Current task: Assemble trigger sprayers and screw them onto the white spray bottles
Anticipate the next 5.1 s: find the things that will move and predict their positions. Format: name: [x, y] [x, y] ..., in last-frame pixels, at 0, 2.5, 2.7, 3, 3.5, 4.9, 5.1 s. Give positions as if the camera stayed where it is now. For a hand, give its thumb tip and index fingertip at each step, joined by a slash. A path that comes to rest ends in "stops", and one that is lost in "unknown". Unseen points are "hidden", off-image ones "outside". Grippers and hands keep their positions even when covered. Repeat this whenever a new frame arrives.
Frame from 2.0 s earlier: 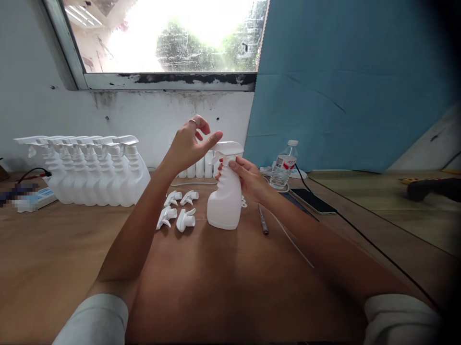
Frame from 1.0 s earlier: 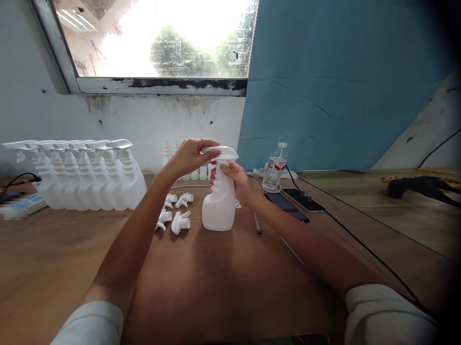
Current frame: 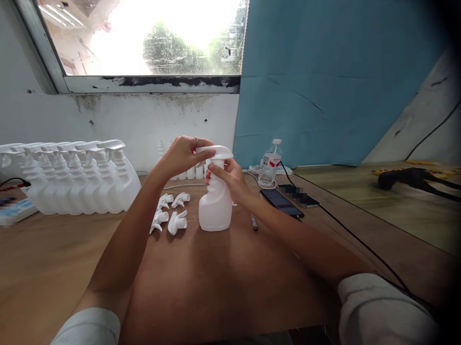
white spray bottle with sprayer: [217, 197] hidden [38, 221] stops
white trigger sprayer: [177, 222] [177, 222] [177, 222] [181, 221] [191, 227] [215, 258] [216, 253]
right hand: [213, 165]/[215, 163] [254, 202]/[252, 201] [250, 205]/[245, 207] [237, 215]/[231, 205] [234, 223]/[232, 223] [221, 267]/[204, 248] [223, 250]/[211, 239]

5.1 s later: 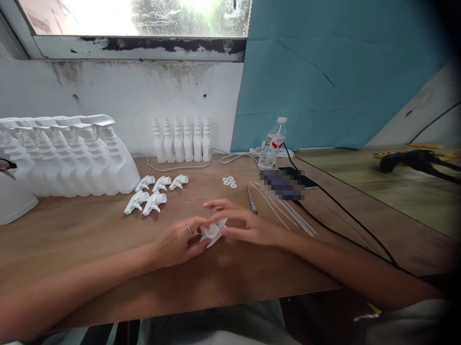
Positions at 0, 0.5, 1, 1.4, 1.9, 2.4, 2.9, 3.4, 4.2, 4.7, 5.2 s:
white plastic bottle: [159, 143] [159, 143] [159, 143] [159, 143] [159, 143] [159, 143] [159, 143] [156, 141] [150, 124] [176, 136] [181, 142]
white trigger sprayer: [215, 232] [214, 231] [216, 231] [222, 231] [222, 232] [222, 233] [223, 234] [221, 232] [244, 207] [307, 187] [316, 186]
thin translucent dip tube: hidden [277, 209] [274, 199] [251, 170] [250, 170] [261, 176] [235, 176] [233, 169] [220, 157] [246, 145] [245, 147]
left hand: [206, 239]/[208, 231] [208, 243]/[213, 234] [211, 242]/[218, 227] [222, 243]/[228, 231] [221, 242]/[228, 229] [221, 243]/[228, 229] [223, 245]/[228, 234] [173, 140]/[175, 140] [156, 137]/[146, 131] [170, 149]/[166, 134] [175, 154]/[172, 140]
right hand: [222, 229]/[210, 219] [271, 212]/[287, 214] [264, 193]/[270, 194] [235, 203]/[235, 201] [233, 210]/[233, 210] [223, 222]/[223, 225] [218, 223]/[223, 232] [220, 224]/[220, 229] [241, 200]/[235, 170] [300, 170]/[274, 156] [309, 169]/[278, 156]

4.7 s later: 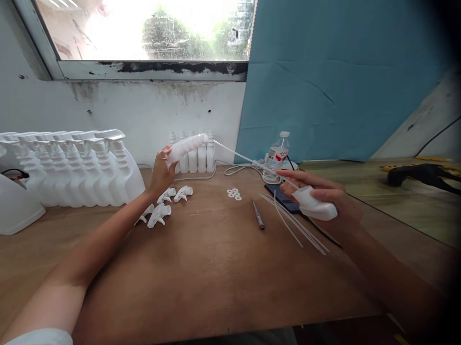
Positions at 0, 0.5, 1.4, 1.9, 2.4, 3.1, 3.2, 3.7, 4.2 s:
white plastic bottle: [183, 149] [187, 155] [214, 167] [234, 196] [228, 204] stops
white trigger sprayer: [315, 204] [325, 203] [312, 126] [261, 124] [230, 149] stops
thin translucent dip tube: [252, 161] [251, 163] [252, 129] [254, 152] hidden hidden hidden hidden hidden
left hand: [176, 161]/[173, 148] [181, 166]/[179, 154] [207, 181]/[204, 168] [219, 206]/[219, 198] [205, 177]/[215, 170] [231, 144]/[227, 145] [232, 144]/[226, 146] [230, 146]/[224, 146] [228, 146]/[227, 144]
right hand: [308, 188]/[280, 172] [317, 186]/[284, 173] [308, 107]/[276, 119] [257, 140]/[255, 139] [229, 164]/[228, 157] [231, 160]/[228, 157] [228, 161]/[226, 159] [231, 160]/[225, 162] [221, 168]/[222, 163]

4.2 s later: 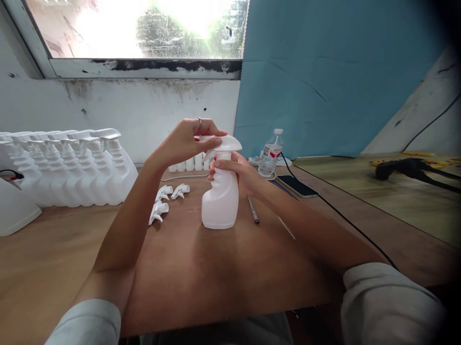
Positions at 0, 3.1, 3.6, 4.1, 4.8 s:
white plastic bottle: [221, 199] hidden hidden [32, 203] [32, 203]
white trigger sprayer: [227, 145] hidden hidden outside outside
right hand: [215, 164]/[217, 160] [297, 123]/[280, 114] [296, 125]/[279, 116] [255, 154]/[246, 156] [236, 191]/[234, 194]

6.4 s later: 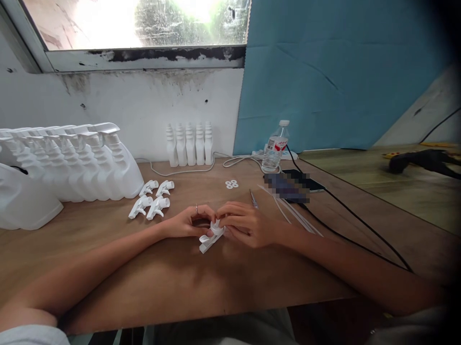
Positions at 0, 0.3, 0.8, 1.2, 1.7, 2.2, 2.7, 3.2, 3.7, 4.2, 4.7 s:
white trigger sprayer: [212, 237] [212, 239] [212, 239] [212, 239] [214, 236] [214, 236] [214, 236] [214, 236] [214, 239] [214, 232] [218, 228]
thin translucent dip tube: hidden hidden hidden hidden hidden [280, 205] [257, 176] [262, 177] [243, 196] [197, 189] [209, 175]
left hand: [212, 235]/[214, 224] [213, 234]/[215, 231] [213, 234]/[214, 231] [211, 235]/[212, 218] [213, 235]/[217, 224] [214, 235]/[222, 218] [215, 238]/[226, 228] [216, 239]/[225, 229] [217, 237]/[224, 231] [216, 230]/[218, 215] [197, 198]/[201, 185]
right hand: [229, 226]/[221, 232] [230, 227]/[221, 232] [228, 225]/[217, 224] [231, 234]/[210, 228] [260, 196]/[262, 200] [271, 198]/[279, 203] [241, 196]/[237, 196] [232, 205]/[227, 208] [218, 218]/[225, 225] [219, 222]/[210, 208] [221, 224]/[222, 212]

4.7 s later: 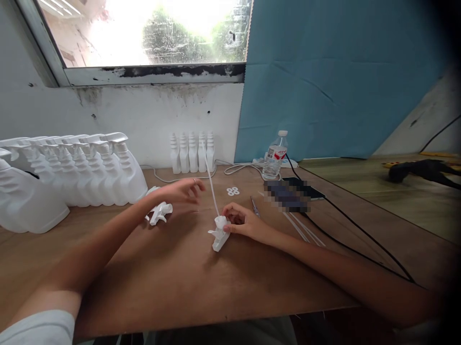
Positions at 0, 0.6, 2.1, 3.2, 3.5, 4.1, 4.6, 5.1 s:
white plastic bottle: [175, 155] [174, 156] [185, 166] [231, 196] [229, 203] [227, 206] [222, 217] [225, 214]
white trigger sprayer: [220, 234] [229, 212] [279, 172] [257, 140] [248, 147] [235, 147] [233, 148] [228, 152]
thin translucent dip tube: [211, 182] [217, 164] [237, 156] hidden hidden hidden hidden hidden
left hand: [199, 204]/[203, 192] [176, 161]/[171, 160] [176, 175]/[174, 168] [211, 206]/[216, 200] [207, 214]/[211, 206] [233, 134]/[241, 125] [227, 139]/[224, 137] [222, 144]/[218, 143]
right hand: [222, 230]/[223, 218] [230, 217]/[234, 205] [274, 174]/[276, 169] [256, 150]/[248, 146] [241, 159]/[236, 157] [231, 163]/[225, 164] [250, 152]/[249, 133] [217, 202]/[216, 182]

